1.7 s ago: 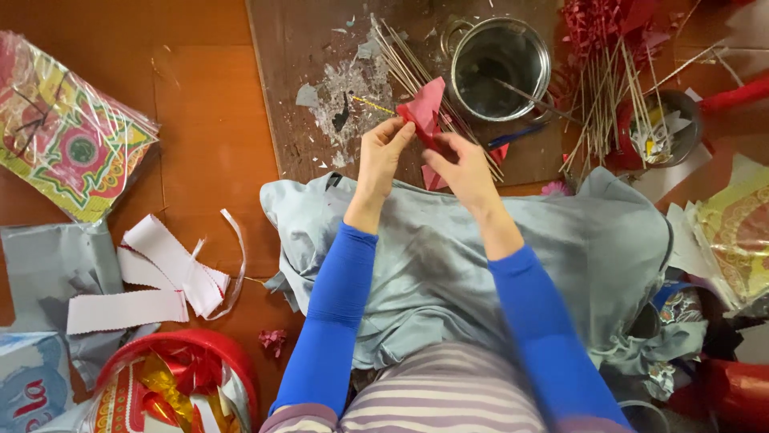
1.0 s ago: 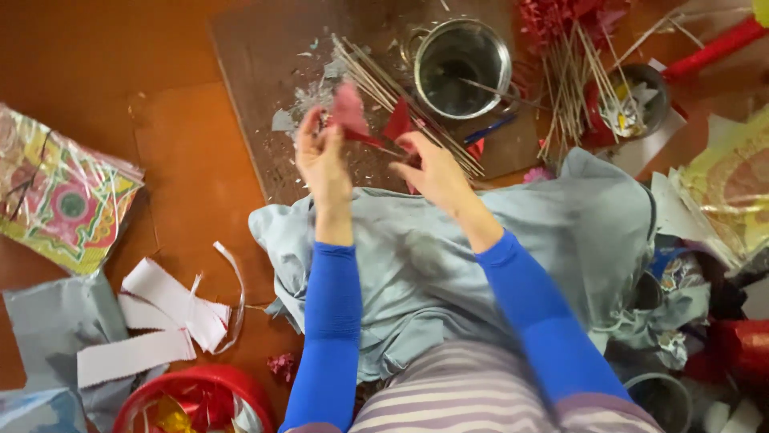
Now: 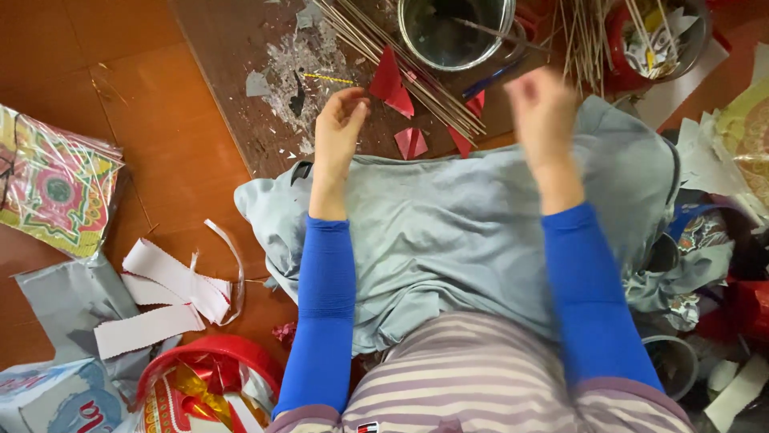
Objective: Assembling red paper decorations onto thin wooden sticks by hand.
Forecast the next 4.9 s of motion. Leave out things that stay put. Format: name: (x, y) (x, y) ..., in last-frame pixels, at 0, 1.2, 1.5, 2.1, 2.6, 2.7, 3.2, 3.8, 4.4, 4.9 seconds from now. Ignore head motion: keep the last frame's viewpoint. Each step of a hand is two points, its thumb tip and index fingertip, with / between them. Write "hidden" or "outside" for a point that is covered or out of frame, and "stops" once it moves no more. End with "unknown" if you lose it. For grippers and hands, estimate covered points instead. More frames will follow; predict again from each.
glue applicator stick: (487, 30) (487, 30) (487, 30) (487, 30) (487, 30) (487, 30) (487, 30) (487, 30) (484, 40) (475, 51)
thin wooden stick: hidden hidden hidden (389, 89) (381, 114) (386, 115) (386, 99) (394, 116) (351, 103) (348, 100)
thin wooden stick: hidden hidden hidden hidden hidden hidden (391, 95) (411, 117) (346, 107) (345, 105)
red paper triangle: (389, 82) (389, 82) (389, 82) (383, 102) (400, 106) (403, 108) (381, 127) stops
left hand: (363, 106)/(362, 90) (394, 146)/(399, 128) (376, 139)/(366, 118) (373, 97)/(377, 87) (385, 106)/(400, 98) (387, 107)/(401, 98) (317, 98)/(314, 72) (375, 121)/(376, 108) (348, 108)/(346, 101) (344, 109)/(345, 100)
right hand: (509, 82)/(519, 86) (435, 129)/(431, 123) (428, 114)/(438, 113) (427, 132)/(427, 130) (410, 137)/(403, 138) (409, 138)/(401, 138) (426, 135)/(420, 118) (411, 129)/(398, 109) (483, 59)/(482, 42) (510, 103)/(499, 73)

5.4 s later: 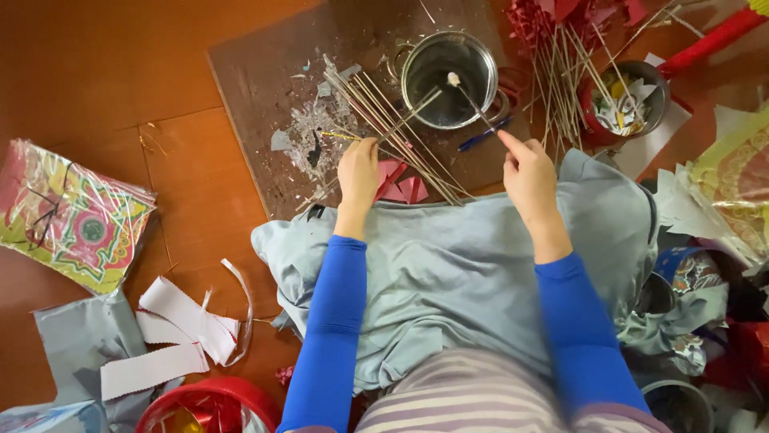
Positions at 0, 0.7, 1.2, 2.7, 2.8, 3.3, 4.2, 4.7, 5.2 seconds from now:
glue applicator stick: (479, 113) (494, 113) (459, 134) hidden hidden hidden (464, 110) stops
thin wooden stick: (375, 143) (394, 133) (391, 131) (499, 109) (501, 102) (509, 123) (522, 193) (501, 180) (504, 180)
thin wooden stick: (374, 147) (392, 137) (391, 135) (505, 105) (506, 97) (520, 96) (495, 137) stops
red paper triangle: (389, 173) (389, 173) (389, 173) (389, 173) (389, 173) (389, 173) (379, 164) (379, 172) (368, 154)
left hand: (374, 144)/(375, 140) (394, 135)/(395, 129) (393, 134)/(393, 126) (338, 134)/(335, 131) (343, 135)/(341, 134) (357, 156)/(357, 153) (359, 157)/(361, 152) (354, 159)/(355, 158) (351, 154)/(351, 148)
right hand: (509, 157)/(501, 132) (516, 159)/(510, 134) (495, 172)/(482, 152) (493, 103)/(499, 102) (494, 95)/(495, 97) (483, 88)/(478, 85) (509, 186)/(496, 162) (504, 187)/(491, 164) (508, 204)/(500, 170)

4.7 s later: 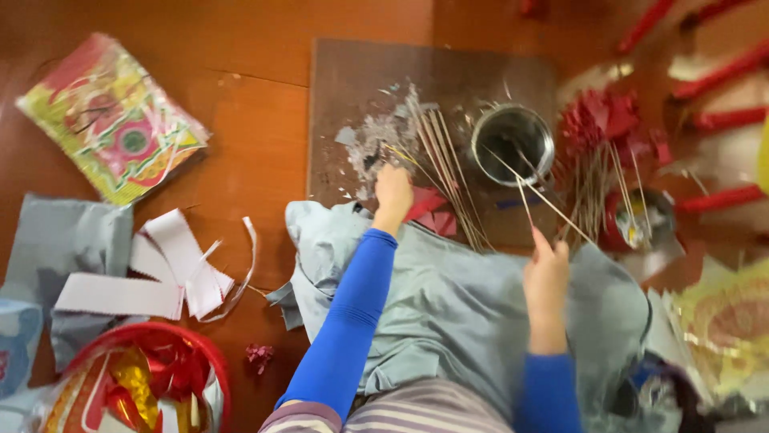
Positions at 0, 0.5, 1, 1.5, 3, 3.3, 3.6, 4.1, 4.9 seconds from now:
thin wooden stick: (537, 244) (535, 247) (536, 250) (530, 240) (471, 237) stops
red paper triangle: (421, 200) (426, 178) (421, 194) (421, 194) (438, 177) stops
left hand: (405, 179)/(405, 179) (410, 173)/(412, 168) (403, 183)/(404, 180) (402, 180)/(404, 181) (431, 185)/(440, 178) (430, 189)/(439, 184) (434, 190)/(443, 184) (430, 190)/(436, 187) (432, 187)/(442, 183)
right hand: (538, 252)/(534, 227) (531, 269)/(534, 237) (534, 265)/(533, 238) (531, 264)/(531, 236) (465, 241)/(463, 226) stops

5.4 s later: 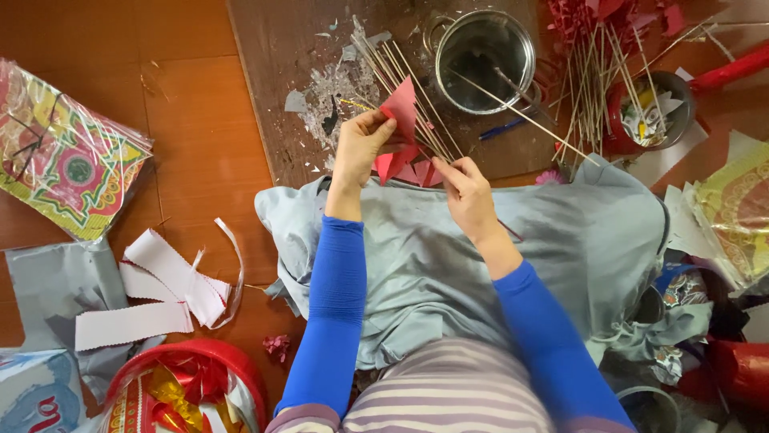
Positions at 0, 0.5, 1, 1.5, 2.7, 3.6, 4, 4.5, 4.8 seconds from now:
thin wooden stick: (451, 172) (444, 163) (430, 166) (449, 144) hidden hidden hidden hidden hidden
thin wooden stick: (526, 119) (526, 119) (526, 119) (526, 119) (526, 119) (528, 123) (528, 168) (542, 197) (535, 187)
red paper triangle: (400, 108) (402, 112) (396, 112) (384, 91) hidden hidden hidden hidden hidden
red paper triangle: (393, 162) (393, 162) (393, 162) (393, 162) (415, 138) (428, 151) (406, 127) (416, 133) (423, 144)
left hand: (392, 121)/(399, 117) (396, 123)/(397, 122) (379, 112)/(363, 86) (353, 100)/(354, 75) (414, 137)/(415, 127) (418, 144)/(429, 137) (397, 123)/(395, 123) (405, 128)/(409, 117) (417, 143)/(424, 130)
right hand: (444, 178)/(435, 161) (404, 139)/(396, 137) (399, 145)/(397, 165) (502, 187)/(499, 174) (431, 172)/(425, 157) (506, 114)/(505, 102) (519, 171)/(505, 149) (531, 199)/(525, 177) (527, 192)/(522, 174)

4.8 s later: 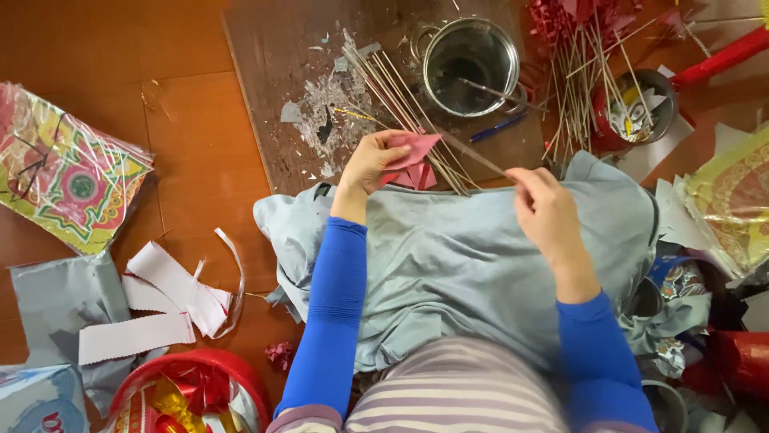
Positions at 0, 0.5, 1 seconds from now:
thin wooden stick: (523, 184) (510, 172) (542, 171)
red paper triangle: (412, 148) (415, 168) (409, 160)
left hand: (409, 148)/(415, 135) (414, 165)/(423, 155) (411, 157)/(417, 147)
right hand: (517, 190)/(510, 173) (506, 176)/(495, 165) (543, 174)/(538, 167)

